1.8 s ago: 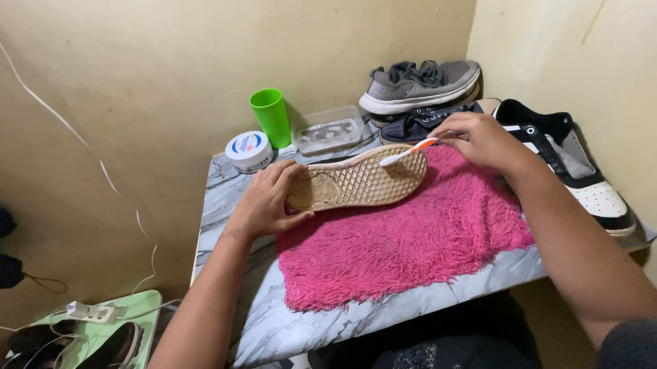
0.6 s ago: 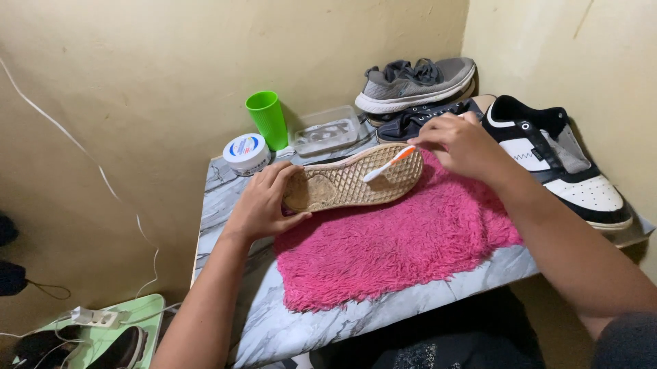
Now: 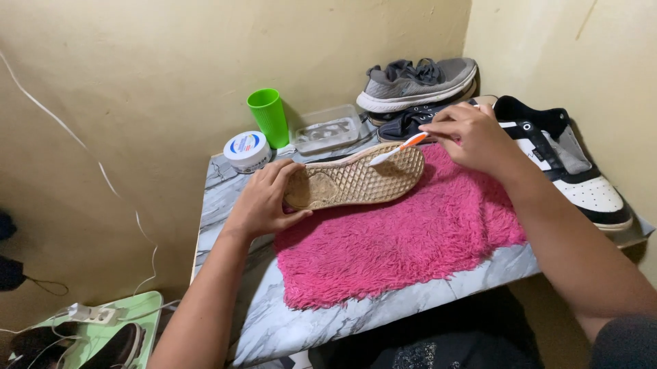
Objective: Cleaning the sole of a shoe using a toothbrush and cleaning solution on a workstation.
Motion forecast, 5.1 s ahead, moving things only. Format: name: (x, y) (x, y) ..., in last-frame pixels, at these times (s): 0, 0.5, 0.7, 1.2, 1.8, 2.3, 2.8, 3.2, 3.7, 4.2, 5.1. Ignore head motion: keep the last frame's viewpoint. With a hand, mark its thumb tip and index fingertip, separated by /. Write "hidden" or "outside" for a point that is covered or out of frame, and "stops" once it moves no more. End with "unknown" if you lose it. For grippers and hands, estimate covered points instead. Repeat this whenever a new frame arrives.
white and orange toothbrush: (418, 138) (419, 134) (403, 156) (402, 154) (412, 135) (415, 134) (414, 137) (415, 133) (415, 134) (414, 135) (390, 153)
right hand: (435, 137)/(427, 131) (427, 132)/(425, 125) (407, 154)/(406, 148) (407, 151)/(406, 145) (422, 131)/(422, 124) (424, 131)/(425, 124) (421, 134)/(424, 128) (423, 131)/(426, 123) (424, 131)/(425, 124) (422, 132)/(424, 125) (398, 150)/(400, 145)

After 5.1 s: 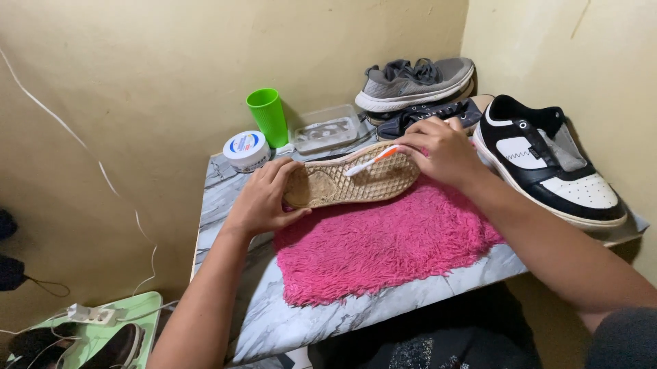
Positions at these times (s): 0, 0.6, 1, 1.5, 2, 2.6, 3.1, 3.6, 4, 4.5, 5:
white and orange toothbrush: (389, 152) (393, 144) (383, 151) (385, 147) (386, 149) (390, 144) (386, 137) (357, 108) (317, 106) (347, 103) (354, 112)
right hand: (397, 148)/(399, 144) (401, 142)/(402, 137) (391, 150)/(392, 146) (395, 145)/(396, 142) (397, 147)/(397, 143) (401, 141)/(402, 138) (396, 135)/(396, 131) (373, 101)/(374, 105) (328, 95)/(327, 100) (351, 88)/(352, 95) (355, 97)/(353, 93)

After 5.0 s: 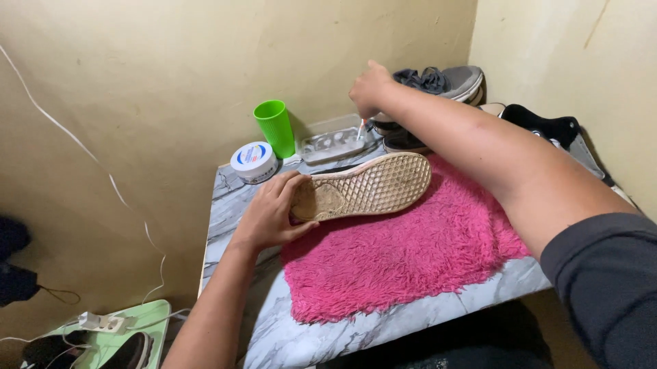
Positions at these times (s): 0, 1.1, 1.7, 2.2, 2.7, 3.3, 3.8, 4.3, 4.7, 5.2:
white and orange toothbrush: (362, 122) (338, 135) (356, 122) (378, 125) (376, 117) (416, 134) (430, 156) (421, 166) (417, 154) (417, 168)
right hand: (363, 107)/(361, 103) (343, 132)/(342, 133) (370, 122)/(368, 121) (387, 121)/(385, 123) (384, 116)/(387, 119) (434, 139)/(423, 141) (435, 157)/(430, 153) (426, 165)/(425, 160) (426, 154)/(427, 146) (423, 170)/(421, 163)

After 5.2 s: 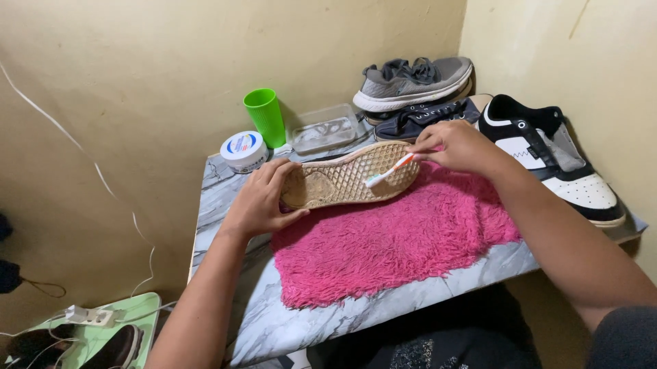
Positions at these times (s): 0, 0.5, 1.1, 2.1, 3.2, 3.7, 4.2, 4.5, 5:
white and orange toothbrush: (408, 158) (408, 144) (415, 166) (398, 163) (400, 141) (391, 147) (378, 151) (392, 146) (397, 145)
right hand: (414, 160)/(411, 153) (415, 144)/(415, 137) (428, 162)/(423, 154) (406, 162)/(404, 155) (410, 140)/(410, 135) (403, 146)/(400, 140) (390, 151)/(388, 146) (403, 146)/(402, 140) (410, 145)/(406, 139)

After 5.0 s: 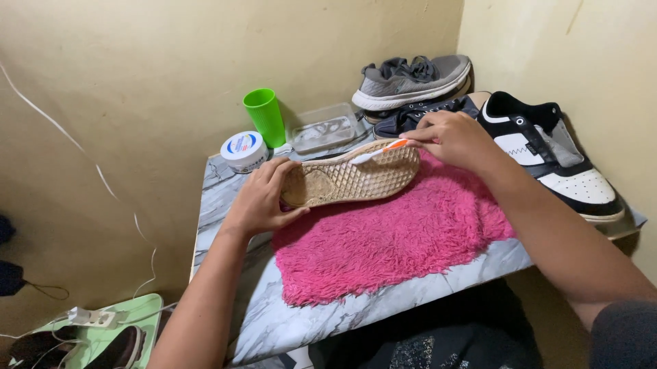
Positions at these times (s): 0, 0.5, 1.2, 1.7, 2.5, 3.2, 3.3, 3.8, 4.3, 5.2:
white and orange toothbrush: (396, 144) (404, 137) (405, 137) (430, 126) (424, 150) (414, 160) (413, 147) (422, 144) (423, 164) (422, 160)
right hand: (409, 143)/(405, 138) (413, 137)/(410, 131) (413, 137)/(412, 130) (437, 125)/(437, 119) (433, 150)/(431, 144) (420, 160)/(419, 154) (419, 149)/(420, 143) (431, 148)/(426, 142) (432, 163)/(423, 160) (429, 157)/(428, 154)

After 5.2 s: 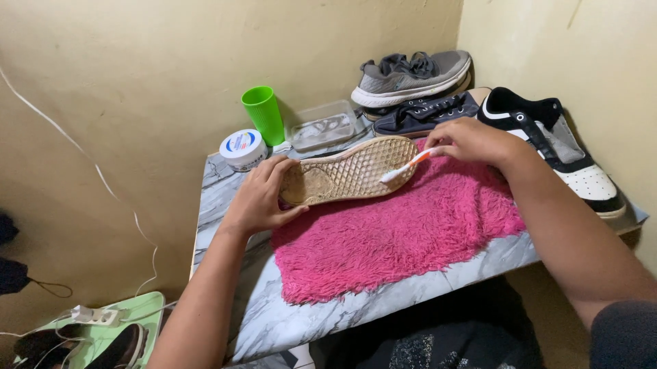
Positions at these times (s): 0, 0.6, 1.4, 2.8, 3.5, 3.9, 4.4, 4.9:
white and orange toothbrush: (421, 157) (425, 148) (424, 136) (409, 133) (413, 122) (449, 92) (414, 129) (420, 128)
left hand: (306, 209)/(298, 161) (306, 208)/(297, 160) (306, 209)/(297, 160) (295, 190)/(289, 158) (284, 182)/(288, 159) stops
right hand: (429, 153)/(427, 151) (433, 148)/(428, 147) (432, 140)/(431, 145) (416, 129)/(412, 136) (431, 126)/(406, 117) (443, 89)/(437, 87) (409, 131)/(407, 103) (414, 116)/(412, 110)

